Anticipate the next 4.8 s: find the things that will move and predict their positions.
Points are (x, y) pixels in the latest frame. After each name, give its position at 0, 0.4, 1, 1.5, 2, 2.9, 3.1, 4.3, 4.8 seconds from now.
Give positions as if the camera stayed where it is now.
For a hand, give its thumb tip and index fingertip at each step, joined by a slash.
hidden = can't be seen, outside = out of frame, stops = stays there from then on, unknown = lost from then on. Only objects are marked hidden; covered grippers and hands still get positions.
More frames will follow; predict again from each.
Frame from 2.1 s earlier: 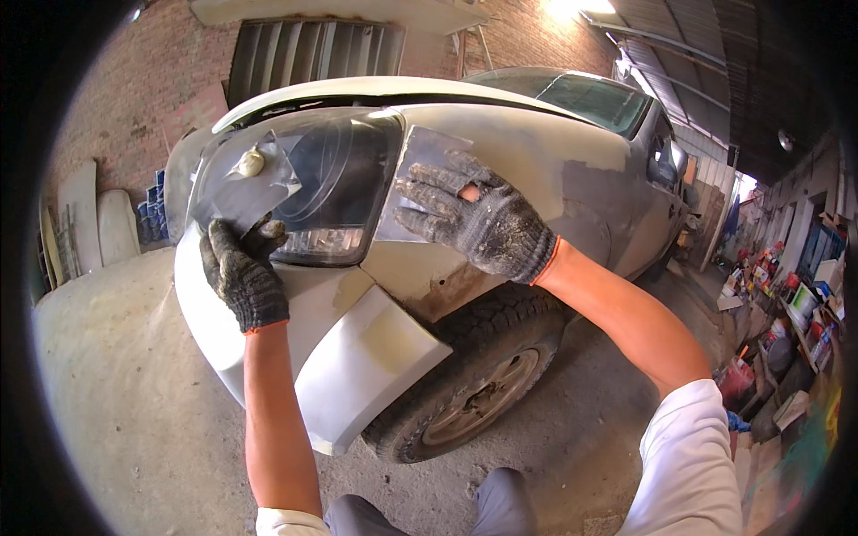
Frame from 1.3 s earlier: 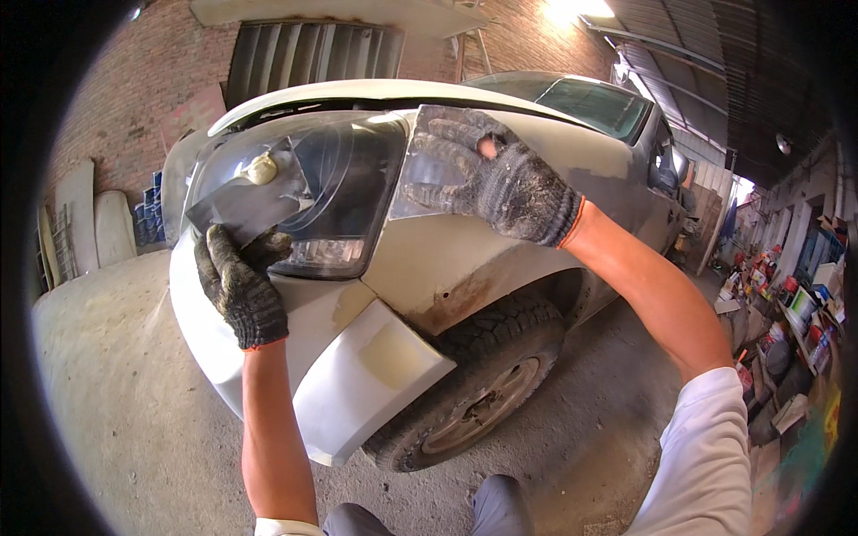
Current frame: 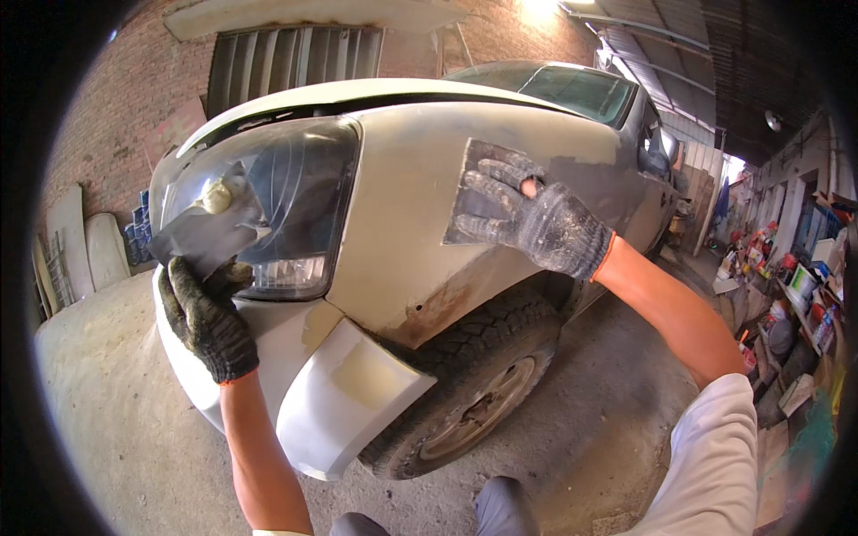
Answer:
dark metal putty blade with filler blob: (210, 224) (314, 261) (217, 178) (214, 181) (216, 184) (209, 186) (209, 186) (308, 257) (218, 209)
wide metal filler spreader: (489, 193) (465, 205) (438, 153) (414, 155) (399, 160) (459, 165) (469, 168) (400, 237) (410, 144)
left hand: (179, 267)/(194, 256) (261, 295)/(247, 262) (185, 217)/(195, 207) (182, 223)/(192, 212) (181, 222)/(191, 211) (180, 228)/(189, 211) (181, 228)/(190, 211) (271, 270)/(276, 258) (189, 243)/(197, 236)
right hand: (503, 212)/(465, 187) (492, 253)/(447, 223) (463, 165)/(425, 133) (432, 172)/(387, 156) (428, 183)/(380, 172) (482, 197)/(432, 195) (487, 197)/(442, 200) (435, 293)/(382, 268) (432, 184)/(384, 180)

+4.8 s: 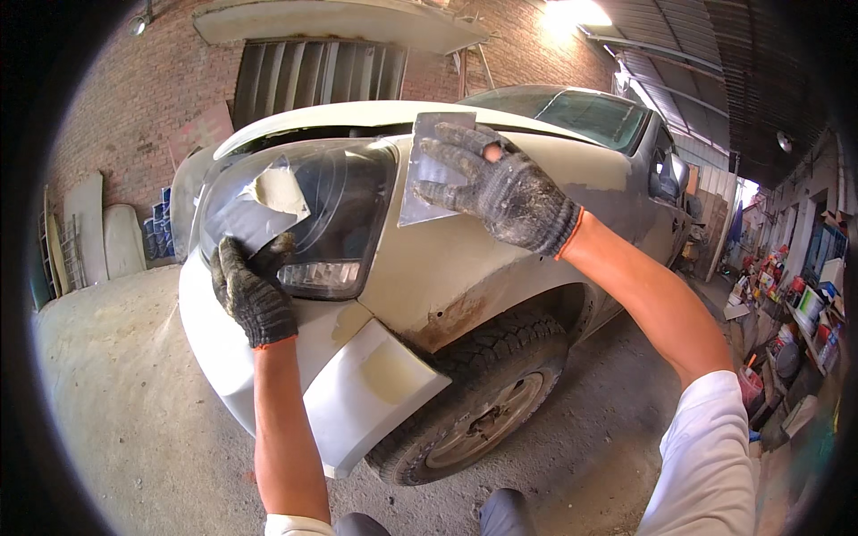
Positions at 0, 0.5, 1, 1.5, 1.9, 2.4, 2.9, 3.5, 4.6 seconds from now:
dark metal putty blade with filler blob: (257, 212) (261, 212) (262, 213) (306, 252) (290, 239) (266, 222) (268, 223) (272, 224) (275, 226)
wide metal filler spreader: (440, 169) (430, 173) (466, 179) (529, 204) (475, 241) (429, 174) (430, 179) (507, 185) (462, 201)
left hand: (229, 240)/(235, 235) (224, 242)/(238, 241) (225, 244)/(229, 233) (263, 274)/(266, 257) (247, 269)/(259, 265) (232, 245)/(239, 236) stops
right hand: (457, 205)/(416, 199) (448, 201)/(408, 198) (493, 207)/(448, 198) (553, 233)/(534, 205) (501, 271)/(471, 238) (449, 181)/(412, 152) (456, 199)/(413, 173) (521, 202)/(490, 176) (475, 230)/(438, 217)

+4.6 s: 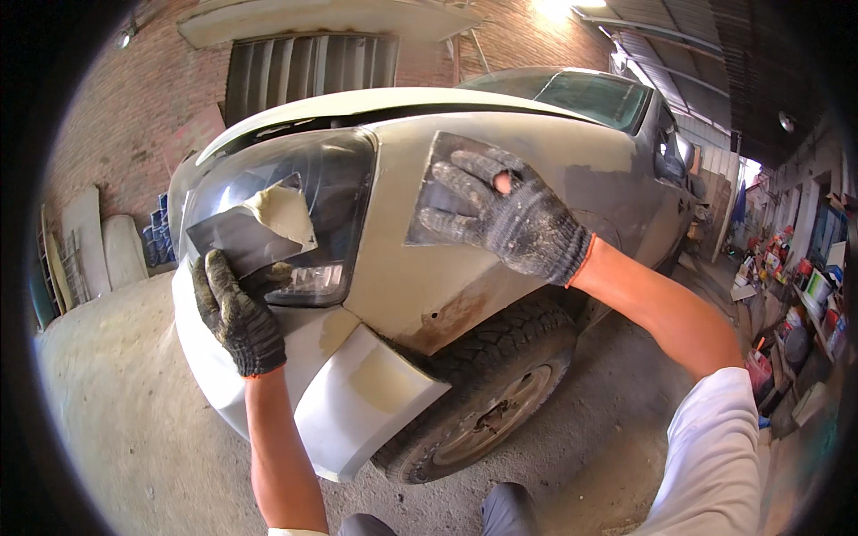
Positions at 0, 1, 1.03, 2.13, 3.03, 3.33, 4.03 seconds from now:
wide metal filler spreader: (453, 190) (427, 171) (425, 170) (486, 214) (425, 163) (413, 158) (425, 156)
right hand: (469, 222)/(427, 209) (448, 202)/(411, 187) (444, 201)/(406, 186) (511, 249)/(469, 221) (458, 189)/(413, 158) (446, 181)/(397, 166) (451, 175)/(407, 168)

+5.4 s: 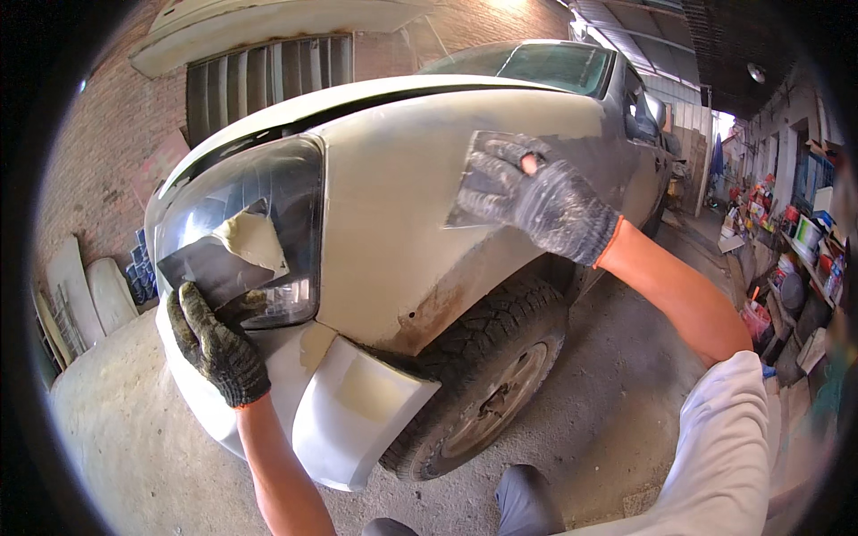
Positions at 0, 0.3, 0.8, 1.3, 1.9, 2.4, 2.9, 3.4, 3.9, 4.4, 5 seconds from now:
dark metal putty blade with filler blob: (224, 261) (258, 281) (381, 330) (211, 240) (213, 257) stops
wide metal filler spreader: (492, 180) (549, 185) (509, 272) (454, 119) (442, 115) (433, 108) (435, 208) (457, 106) (414, 192) (475, 212) (444, 163)
left hand: (187, 296)/(187, 279) (216, 317)/(225, 295) (340, 365)/(326, 328) (180, 277)/(195, 262) (184, 293)/(191, 279) (184, 294)/(192, 278) (184, 296)/(188, 278) stops
right hand: (514, 190)/(489, 167) (575, 204)/(566, 179) (541, 311)/(519, 279) (484, 146)/(450, 116) (472, 147)/(448, 124) (454, 141)/(431, 115) (464, 239)/(431, 206) (468, 136)/(444, 107) (450, 214)/(427, 186) (500, 223)/(468, 202) (477, 187)/(454, 165)

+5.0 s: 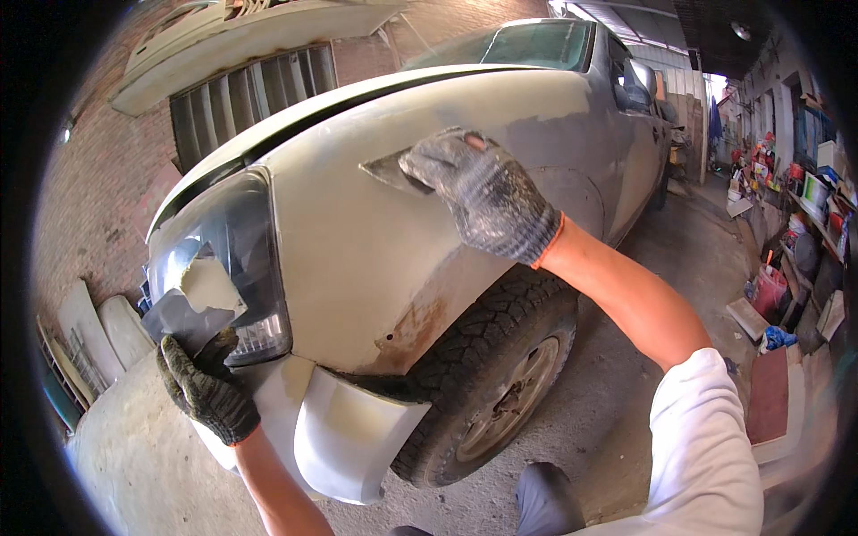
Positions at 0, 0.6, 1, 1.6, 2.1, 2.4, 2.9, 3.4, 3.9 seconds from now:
dark metal putty blade with filler blob: (193, 303) (193, 302) (195, 301) (196, 303) (194, 300) (194, 303) (189, 306) (256, 345) (389, 336)
wide metal filler spreader: (406, 167) (467, 213) (383, 118) (439, 258) (461, 90) (429, 122) (461, 226) (514, 252) (481, 331)
left hand: (168, 344)/(176, 323) (171, 341)/(178, 322) (172, 339)/(178, 325) (170, 340)/(178, 320) (169, 337)/(176, 320) (168, 340)/(177, 322) (168, 345)/(175, 325) (234, 404)/(209, 371) (390, 403)/(319, 350)
right hand: (447, 188)/(416, 168) (498, 224)/(458, 201) (414, 132)/(390, 116) (471, 290)/(429, 266) (474, 109)/(453, 92) (462, 139)/(437, 122) (499, 252)/(463, 232) (553, 278)/(532, 247) (508, 361)/(465, 345)

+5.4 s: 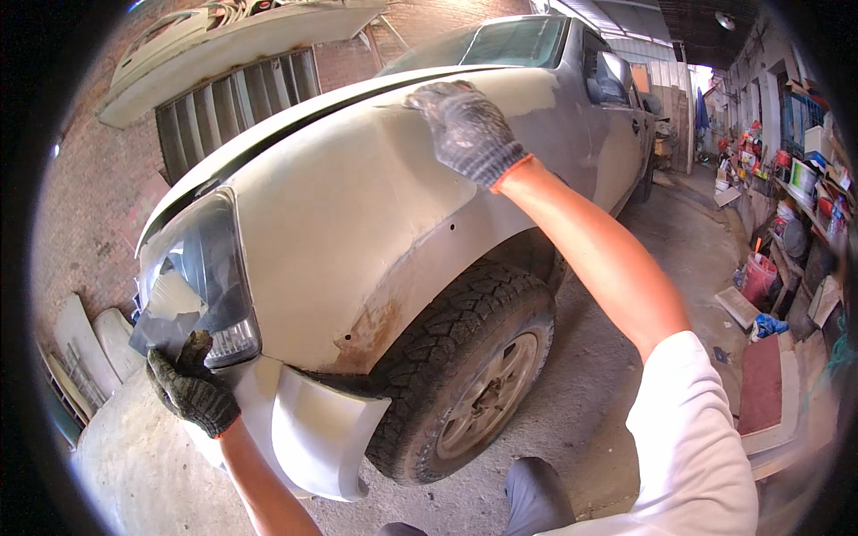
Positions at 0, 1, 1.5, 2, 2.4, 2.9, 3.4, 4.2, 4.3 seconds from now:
dark metal putty blade with filler blob: (166, 316) (162, 320) (157, 325) (157, 325) (156, 319) (150, 318) (428, 466) (340, 472) (347, 478)
wide metal filler spreader: (409, 105) (450, 140) (424, 143) (448, 208) (460, 100) (411, 216) (433, 409) (436, 448) (428, 459)
left hand: (156, 355)/(164, 336) (157, 357)/(165, 341) (160, 357)/(157, 343) (170, 357)/(160, 344) (154, 358)/(161, 342) (152, 360)/(161, 337) (379, 489)/(368, 473) (334, 509)/(310, 495) (339, 516)/(319, 501)
right hand: (438, 119)/(413, 101) (485, 159)/(455, 143) (458, 156)/(431, 140) (483, 221)/(452, 203) (478, 119)/(450, 102) (459, 217)/(416, 208) (458, 409)/(449, 388) (444, 445)/(448, 426) (434, 461)/(439, 440)

